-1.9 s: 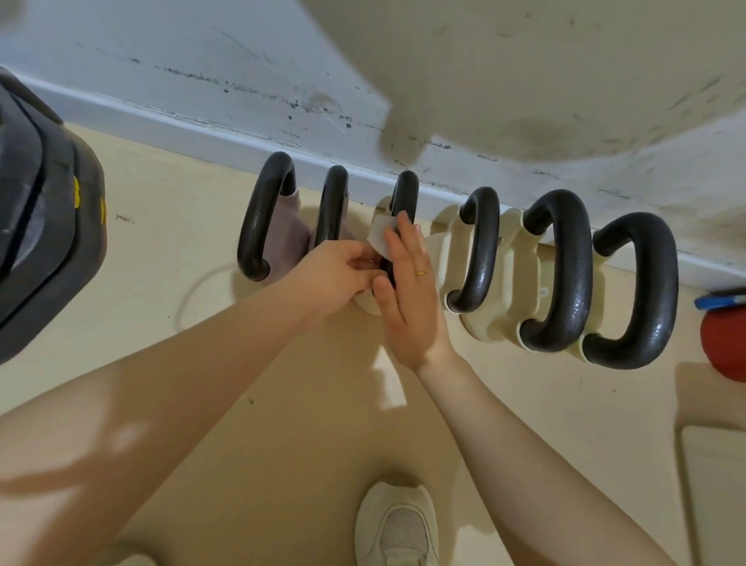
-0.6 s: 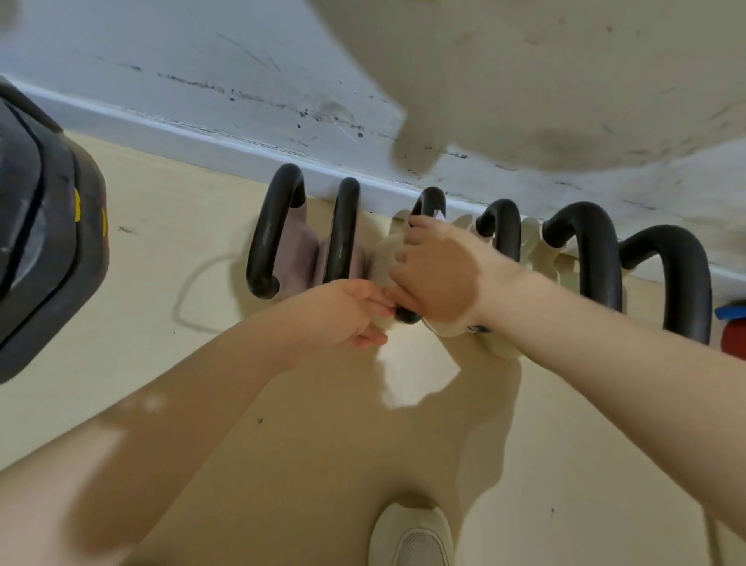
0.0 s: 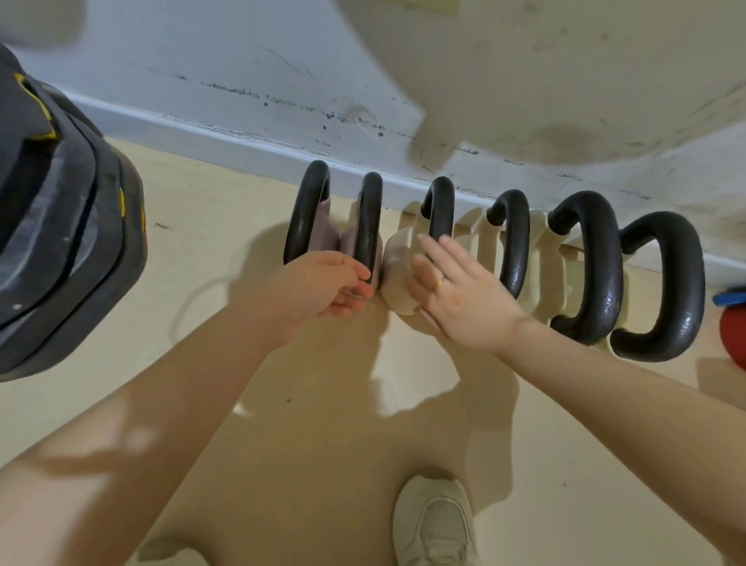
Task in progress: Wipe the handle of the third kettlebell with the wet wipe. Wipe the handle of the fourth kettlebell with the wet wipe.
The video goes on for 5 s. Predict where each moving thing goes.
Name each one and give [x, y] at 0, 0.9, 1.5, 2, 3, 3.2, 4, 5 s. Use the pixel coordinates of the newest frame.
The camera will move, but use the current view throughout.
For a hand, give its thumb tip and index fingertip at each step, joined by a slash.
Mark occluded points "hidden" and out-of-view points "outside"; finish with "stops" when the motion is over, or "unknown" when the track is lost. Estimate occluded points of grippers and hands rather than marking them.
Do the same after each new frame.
white wet wipe: [446, 199] [434, 189] [456, 213] [478, 238] [544, 259] [538, 243] [523, 230] [500, 222]
left hand: [358, 279]/[375, 279] [424, 274]/[427, 259] [424, 277]/[427, 266] [442, 251]/[453, 262] [534, 233]/[528, 251] [520, 205]/[514, 226] [531, 244]/[522, 233] [515, 264]/[517, 255]
right hand: [422, 297]/[424, 271] [434, 200]/[439, 181] [438, 270]/[418, 263] [481, 248]/[463, 228] [545, 262]/[533, 260] [567, 239]/[553, 262] [540, 208]/[525, 216] [510, 201]/[490, 207]

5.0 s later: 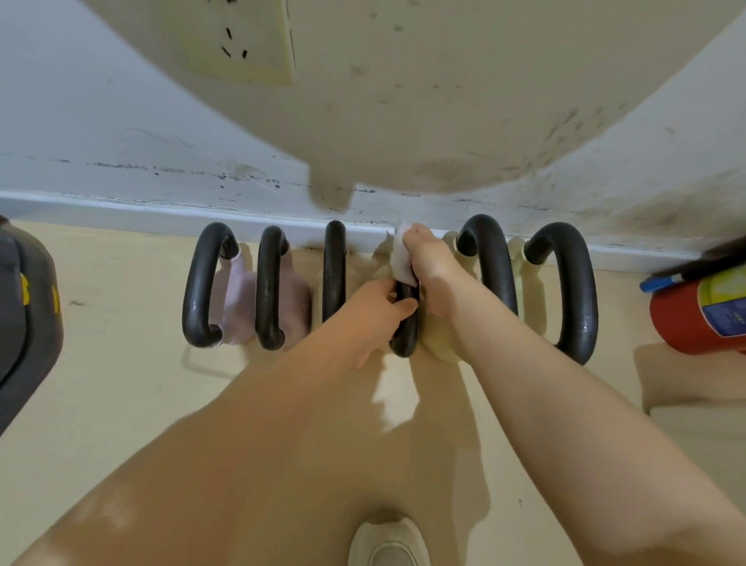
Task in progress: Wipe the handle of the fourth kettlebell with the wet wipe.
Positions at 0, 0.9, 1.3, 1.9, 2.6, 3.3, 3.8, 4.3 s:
white wet wipe: [402, 257] [383, 243] [395, 236] [406, 257] [414, 330] [398, 254] [396, 289] hidden
left hand: [415, 298]/[420, 287] [422, 289]/[422, 291] [421, 283]/[427, 288] [419, 291]/[429, 287] [362, 274]/[401, 293] [371, 284]/[399, 299] [335, 269]/[375, 273] [362, 286]/[385, 281]
right hand: [407, 235]/[390, 244] [379, 252]/[397, 273] [400, 223]/[395, 243] [405, 258]/[398, 265] [398, 341]/[405, 322] [396, 257]/[389, 244] [402, 289]/[418, 291] [408, 336]/[388, 310]

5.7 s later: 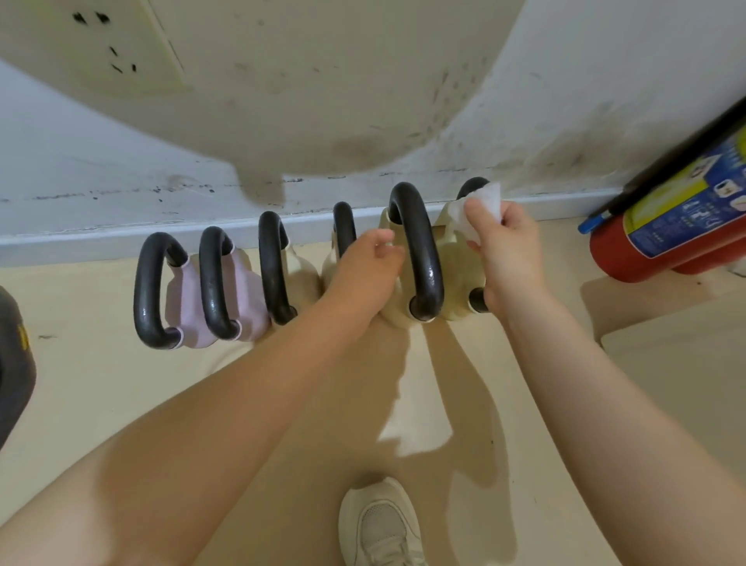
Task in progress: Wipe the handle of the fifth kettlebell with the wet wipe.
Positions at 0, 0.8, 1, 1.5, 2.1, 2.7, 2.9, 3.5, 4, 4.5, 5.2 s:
white wet wipe: [476, 210] [440, 212] [436, 225] [405, 219] [400, 186] [392, 214] [385, 196] [391, 212] [435, 225] [419, 231] [426, 302]
left hand: [402, 244]/[400, 230] [444, 251]/[426, 242] [445, 250]/[432, 249] [445, 255]/[436, 251] [438, 290]/[421, 276] [444, 257]/[428, 262] [441, 255]/[426, 258] [442, 259]/[426, 263] [412, 271]/[419, 254] [398, 280]/[412, 273] [414, 282]/[430, 281]
right hand: [468, 201]/[467, 215] [425, 206]/[425, 215] [455, 183]/[441, 214] [408, 197]/[409, 207] [402, 186]/[386, 205] [389, 200]/[392, 213] [387, 217]/[407, 232] [401, 217]/[421, 236] [408, 283]/[413, 229] [402, 231]/[405, 242] [398, 305]/[410, 285]

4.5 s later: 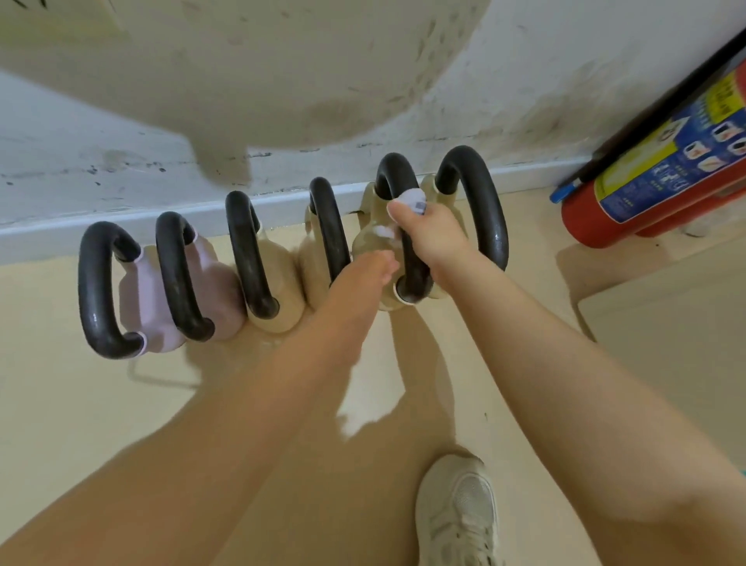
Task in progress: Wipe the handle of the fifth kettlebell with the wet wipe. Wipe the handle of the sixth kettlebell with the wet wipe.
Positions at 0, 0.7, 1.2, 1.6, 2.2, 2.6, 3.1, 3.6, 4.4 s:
white wet wipe: [408, 205] [418, 281] [407, 210] [400, 216] [396, 273] [423, 228] [432, 275] [423, 250] [494, 182]
left hand: [392, 260]/[406, 252] [409, 261]/[425, 258] [377, 236]/[402, 233] [370, 251]/[386, 240] [372, 276]/[389, 268] [390, 251]/[417, 243] [406, 247]/[445, 254] [410, 254]/[435, 259] [520, 233]/[490, 210]
right hand: [390, 206]/[393, 218] [389, 287]/[399, 264] [402, 241]/[394, 200] [405, 294]/[405, 271] [410, 298]/[393, 281] [487, 202]/[449, 206] [409, 279]/[416, 235] [404, 287]/[421, 247] [490, 189]/[466, 180]

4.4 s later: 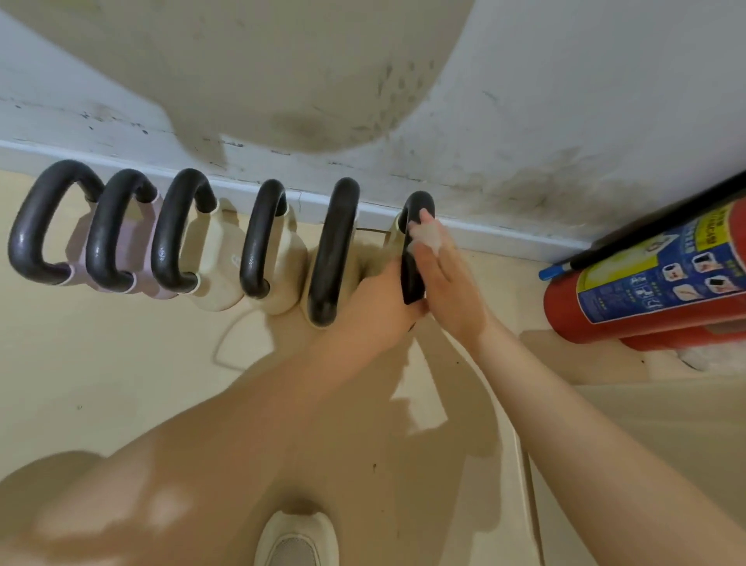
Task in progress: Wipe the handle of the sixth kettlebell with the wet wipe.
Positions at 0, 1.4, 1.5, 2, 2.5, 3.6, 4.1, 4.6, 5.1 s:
white wet wipe: [425, 236] [408, 210] [410, 220] [410, 204] [430, 192] [415, 202] [410, 211] [417, 222] [411, 223]
left hand: [432, 294]/[418, 262] [426, 305]/[401, 273] [428, 304]/[403, 271] [434, 306]/[405, 259] [433, 306]/[405, 259] [432, 302]/[402, 256] [432, 302]/[401, 249] [432, 303]/[400, 272] [431, 291]/[407, 284]
right hand: [411, 241]/[406, 225] [410, 208]/[407, 217] [419, 215]/[424, 211] [403, 200]/[395, 199] [420, 190]/[401, 202] [413, 187]/[405, 202] [408, 198]/[397, 214] [417, 194]/[399, 224] [410, 203]/[402, 228]

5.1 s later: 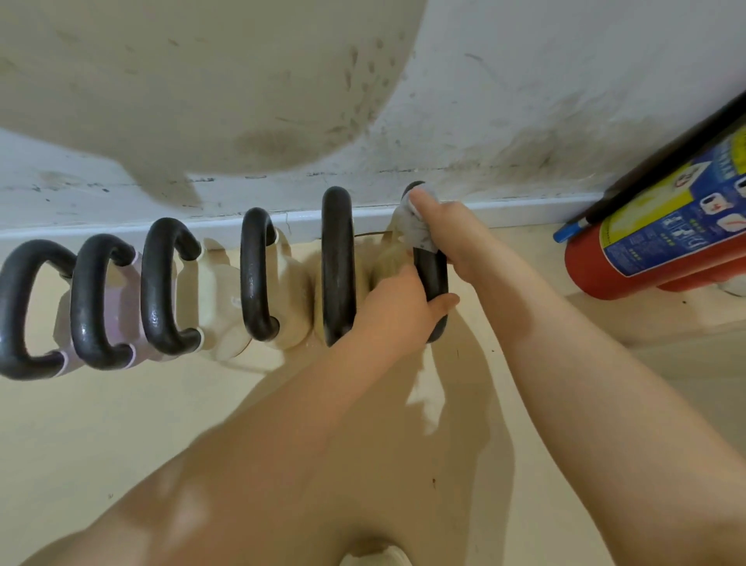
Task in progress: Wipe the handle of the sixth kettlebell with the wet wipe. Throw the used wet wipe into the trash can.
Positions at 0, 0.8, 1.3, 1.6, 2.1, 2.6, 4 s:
white wet wipe: [415, 219] [426, 327] [412, 284] hidden hidden hidden outside
left hand: [456, 290]/[427, 286] [420, 260]/[439, 288] [407, 190]/[423, 217] [350, 204]/[405, 229] [341, 243]/[395, 269] [346, 273]/[381, 296] unknown
right hand: [408, 197]/[407, 227] [405, 330]/[423, 301] [402, 271]/[399, 252] [402, 241]/[419, 243] [438, 344]/[454, 327] [360, 366]/[375, 365] unknown

